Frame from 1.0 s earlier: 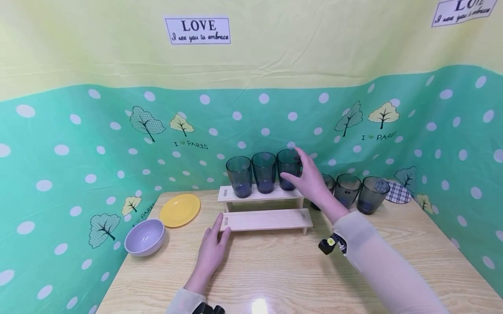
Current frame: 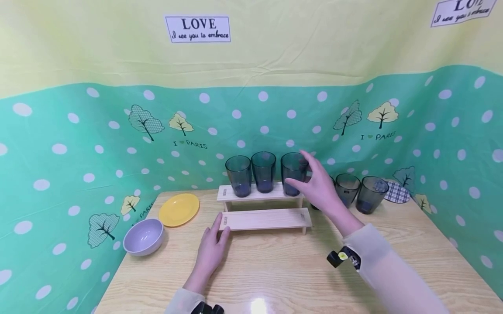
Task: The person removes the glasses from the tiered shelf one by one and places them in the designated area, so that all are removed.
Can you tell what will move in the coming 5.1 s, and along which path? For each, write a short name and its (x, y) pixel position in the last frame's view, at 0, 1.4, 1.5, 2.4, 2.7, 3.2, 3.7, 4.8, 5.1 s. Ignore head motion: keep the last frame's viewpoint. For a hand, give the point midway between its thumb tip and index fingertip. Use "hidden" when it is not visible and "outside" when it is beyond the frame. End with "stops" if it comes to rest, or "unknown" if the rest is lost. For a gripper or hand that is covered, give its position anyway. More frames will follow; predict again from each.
dark tinted glass cup: (294, 173) (315, 194) (317, 194) (329, 204) (328, 206) (328, 208) (328, 208) (326, 214) (326, 214)
right hand: (292, 164) (316, 186) (318, 187) (328, 195) (328, 198) (327, 200) (327, 201) (329, 190) (322, 181)

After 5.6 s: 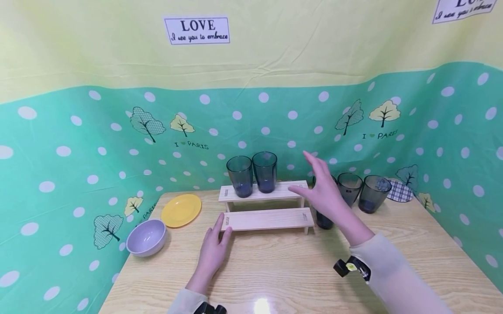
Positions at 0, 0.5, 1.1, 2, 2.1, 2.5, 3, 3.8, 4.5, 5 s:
dark tinted glass cup: (265, 172) (265, 172) (265, 172) (265, 172) (265, 172) (266, 172) (266, 172) (275, 178) (292, 193) (311, 199)
right hand: (295, 169) (279, 163) (266, 160) (260, 163) (260, 163) (261, 164) (262, 164) (271, 169) (289, 184) (309, 190)

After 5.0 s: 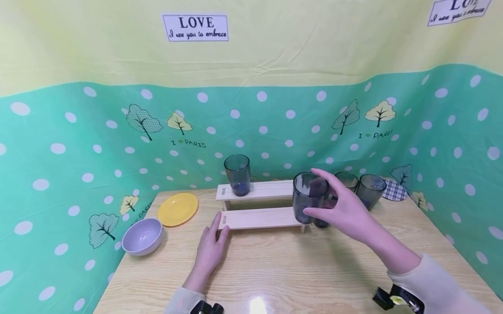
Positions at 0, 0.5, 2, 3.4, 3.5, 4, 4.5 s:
dark tinted glass cup: (309, 197) (330, 199) (359, 206) (352, 208) stops
right hand: (306, 189) (330, 189) (357, 199) (350, 202) (350, 202) (351, 201) (355, 185)

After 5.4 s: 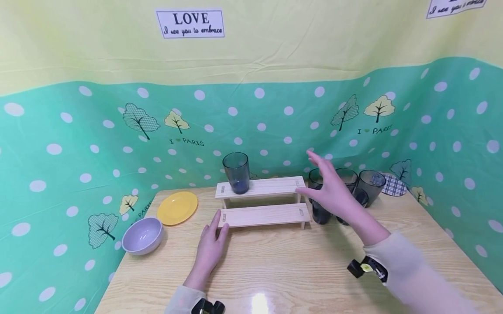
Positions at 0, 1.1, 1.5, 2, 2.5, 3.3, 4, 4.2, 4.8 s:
dark tinted glass cup: (237, 173) (237, 173) (237, 173) (237, 173) (237, 172) (237, 173) (237, 173) (238, 174) (246, 177)
right hand: (300, 169) (250, 161) (242, 162) (236, 163) (234, 164) (233, 165) (233, 166) (234, 166) (243, 170)

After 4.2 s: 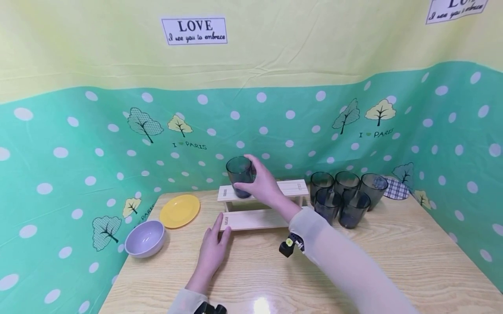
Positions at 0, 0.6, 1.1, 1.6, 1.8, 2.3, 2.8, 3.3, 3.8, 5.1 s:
dark tinted glass cup: (240, 177) (248, 180) (265, 184) (283, 190) (291, 192) (317, 196) (349, 196) (374, 196) (394, 202) (385, 212)
right hand: (236, 169) (245, 173) (262, 177) (280, 184) (288, 186) (316, 190) (349, 188) (377, 189) (397, 192) (388, 203)

